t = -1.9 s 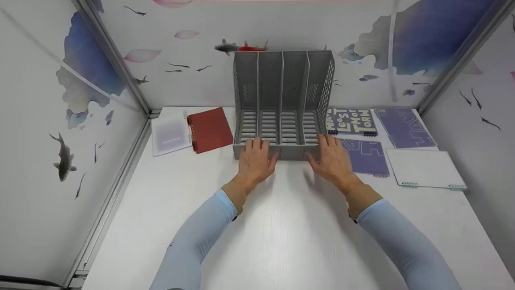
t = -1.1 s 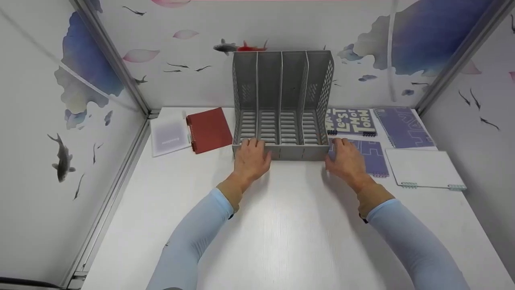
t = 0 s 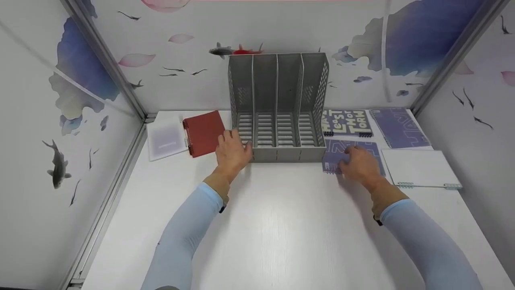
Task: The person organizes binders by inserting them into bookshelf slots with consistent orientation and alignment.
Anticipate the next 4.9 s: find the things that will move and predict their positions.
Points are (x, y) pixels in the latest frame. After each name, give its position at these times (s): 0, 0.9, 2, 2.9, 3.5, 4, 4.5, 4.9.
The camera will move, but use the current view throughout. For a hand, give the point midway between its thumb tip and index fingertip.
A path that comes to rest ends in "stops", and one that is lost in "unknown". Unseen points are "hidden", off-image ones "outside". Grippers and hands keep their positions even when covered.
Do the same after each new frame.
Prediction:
purple spiral notebook with outline lettering: (354, 157) (354, 157) (354, 157) (355, 153) (345, 143) (348, 135) (355, 129) (355, 129)
left hand: (247, 138) (235, 142) (236, 143) (238, 147) stops
right hand: (346, 158) (338, 166) (343, 166) (350, 161) (354, 154) (358, 149) (365, 143) (365, 140)

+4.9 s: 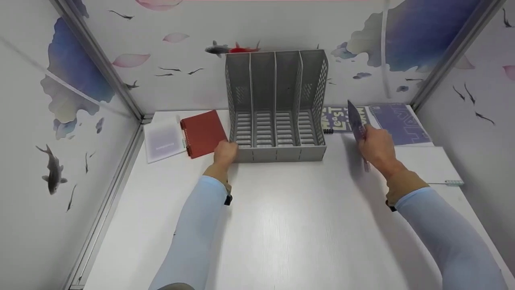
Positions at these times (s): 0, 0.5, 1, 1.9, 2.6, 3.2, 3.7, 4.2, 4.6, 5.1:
purple spiral notebook with outline lettering: (356, 127) (352, 128) (348, 122) (341, 114) (337, 110) (335, 105) (331, 104) (328, 102) (326, 102) (322, 98)
right hand: (365, 138) (367, 130) (362, 124) (355, 118) (349, 116) (346, 112) (346, 111) (342, 110) (338, 108) (332, 106)

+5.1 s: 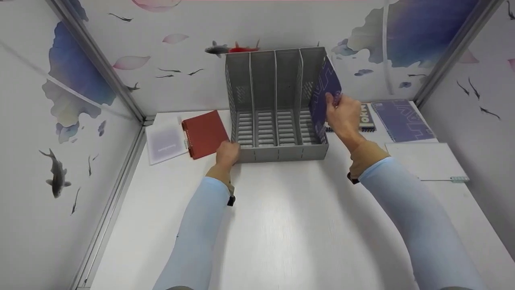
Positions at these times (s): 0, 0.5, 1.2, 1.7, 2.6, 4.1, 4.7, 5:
purple spiral notebook with outline lettering: (323, 97) (314, 98) (312, 98) (315, 96) (324, 98) (318, 103) stops
right hand: (333, 104) (326, 106) (322, 106) (327, 104) (338, 104) (327, 111) stops

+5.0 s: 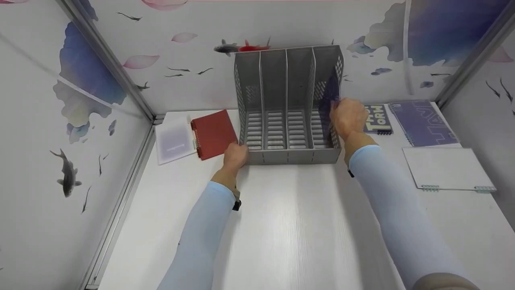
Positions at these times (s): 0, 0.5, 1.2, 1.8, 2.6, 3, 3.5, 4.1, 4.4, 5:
right hand: (339, 111) (338, 116) (338, 122) (343, 123) (360, 129) (366, 134) (375, 141) (388, 150) (395, 155) (408, 170)

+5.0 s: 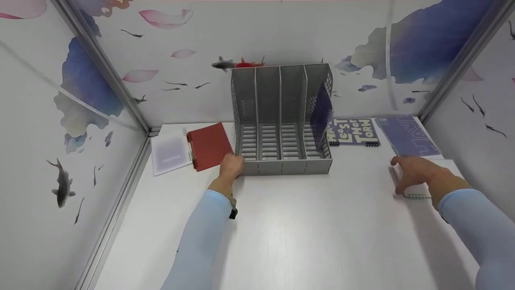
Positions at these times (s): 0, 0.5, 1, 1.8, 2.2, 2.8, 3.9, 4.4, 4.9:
teal-ringed notebook with white back and bold lettered cover: (436, 176) (432, 176) (430, 177) (427, 174) (425, 172) (425, 172) (421, 169) (419, 168) (416, 168)
right hand: (395, 180) (412, 187) (414, 186) (403, 185) (406, 176) (414, 179) (414, 174) (414, 172) (416, 170)

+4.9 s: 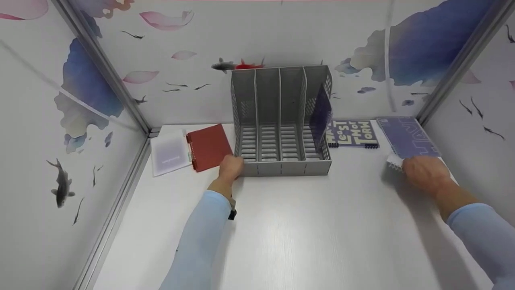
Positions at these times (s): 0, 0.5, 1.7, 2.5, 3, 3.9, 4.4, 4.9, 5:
teal-ringed notebook with white back and bold lettered cover: (414, 169) (406, 165) (392, 152) (390, 150) (384, 144) (373, 137) (367, 133) (361, 131) (359, 131)
right hand: (414, 172) (411, 169) (402, 157) (398, 149) (395, 143) (381, 133) (376, 134) (370, 130) (368, 131)

